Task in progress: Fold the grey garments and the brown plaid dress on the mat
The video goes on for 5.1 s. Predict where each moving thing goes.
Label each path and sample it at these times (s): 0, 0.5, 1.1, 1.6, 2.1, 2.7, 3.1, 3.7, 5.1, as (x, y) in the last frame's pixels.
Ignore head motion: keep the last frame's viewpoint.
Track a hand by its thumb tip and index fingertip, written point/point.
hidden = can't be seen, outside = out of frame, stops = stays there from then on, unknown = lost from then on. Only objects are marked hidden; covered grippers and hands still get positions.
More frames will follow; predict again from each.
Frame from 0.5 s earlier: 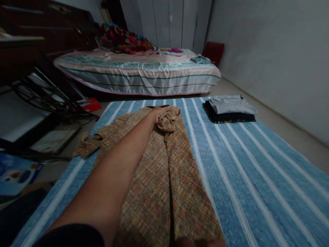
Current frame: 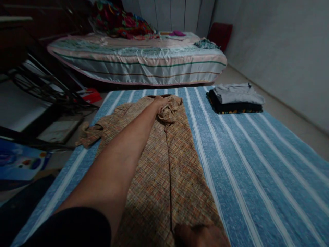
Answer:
brown plaid dress: (153, 162) (155, 161) (154, 164) (150, 173) (149, 176) (149, 175) (151, 172) (147, 181) (148, 180)

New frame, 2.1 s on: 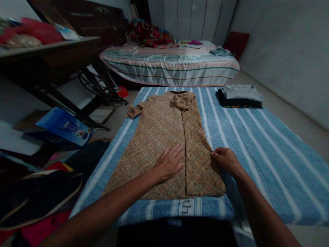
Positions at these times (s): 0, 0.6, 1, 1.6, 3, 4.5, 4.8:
left hand: (183, 164)/(185, 152) (186, 171)/(187, 156) unknown
right hand: (212, 153)/(212, 158) (211, 155)/(213, 159) (213, 156)/(214, 160) (216, 172)/(222, 182) (225, 191)/(226, 193) (230, 194)/(228, 199) (221, 195)/(224, 193)

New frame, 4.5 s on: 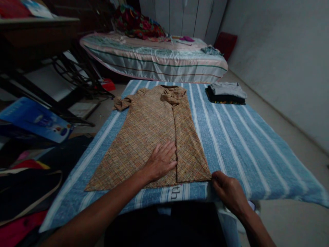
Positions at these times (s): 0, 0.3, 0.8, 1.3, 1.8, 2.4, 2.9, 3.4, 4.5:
left hand: (174, 162)/(176, 148) (175, 162)/(176, 148) (175, 162)/(177, 148) (176, 162)/(176, 148) (175, 163)/(176, 151) (176, 159)/(177, 161) (173, 161)/(177, 160) (174, 162)/(178, 161) (173, 168)/(180, 165)
right hand: (214, 180)/(213, 185) (207, 181)/(210, 180) (211, 178)/(210, 178) (210, 177)/(210, 179) (211, 177)/(211, 180) (211, 176)/(210, 179) (214, 177)/(208, 175) (212, 177)/(208, 177) (215, 182)/(210, 182)

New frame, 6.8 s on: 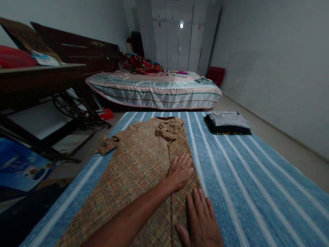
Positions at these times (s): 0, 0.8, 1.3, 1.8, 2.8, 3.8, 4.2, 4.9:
brown plaid dress: (150, 173) (150, 168) (151, 163) (151, 157) (152, 151) stops
left hand: (193, 169)/(192, 159) (195, 170)/(193, 157) (190, 152)/(189, 144) (189, 143)/(189, 141) unknown
right hand: (180, 225)/(186, 197) (179, 211)/(183, 194) (181, 196)/(178, 189) (172, 173)/(174, 170) (174, 138)/(173, 133) (172, 137)/(176, 132) stops

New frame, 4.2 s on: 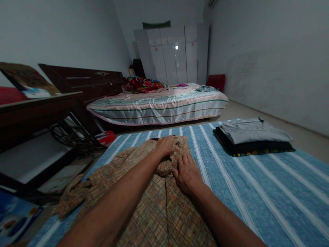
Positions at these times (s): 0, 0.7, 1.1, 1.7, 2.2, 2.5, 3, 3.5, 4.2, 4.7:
brown plaid dress: (148, 196) (148, 194) (148, 194) (148, 195) (148, 195) (149, 197) (149, 198) (146, 201) stops
left hand: (174, 146)/(174, 142) (173, 143)/(173, 140) (171, 145)/(172, 142) (182, 145)/(184, 146) (184, 145)/(185, 145) (186, 148)/(187, 145) (186, 148)/(187, 143) (168, 152)/(168, 152) (168, 159)/(167, 161) (150, 160)/(148, 162)

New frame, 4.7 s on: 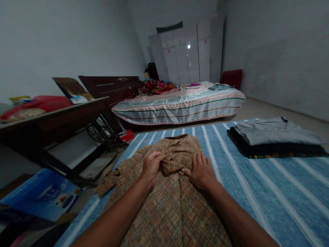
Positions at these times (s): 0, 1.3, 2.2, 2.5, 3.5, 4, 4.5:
left hand: (165, 155)/(164, 157) (153, 174)/(151, 167) (175, 167)/(176, 168) (176, 168)/(180, 162) (187, 174)/(187, 178) (190, 181)/(191, 183) (187, 184)/(189, 186)
right hand: (182, 167)/(194, 155) (184, 166)/(195, 155) (185, 165)/(195, 155) (186, 165)/(195, 155) (190, 162)/(195, 155) (186, 165)/(195, 156) (182, 169)/(195, 155)

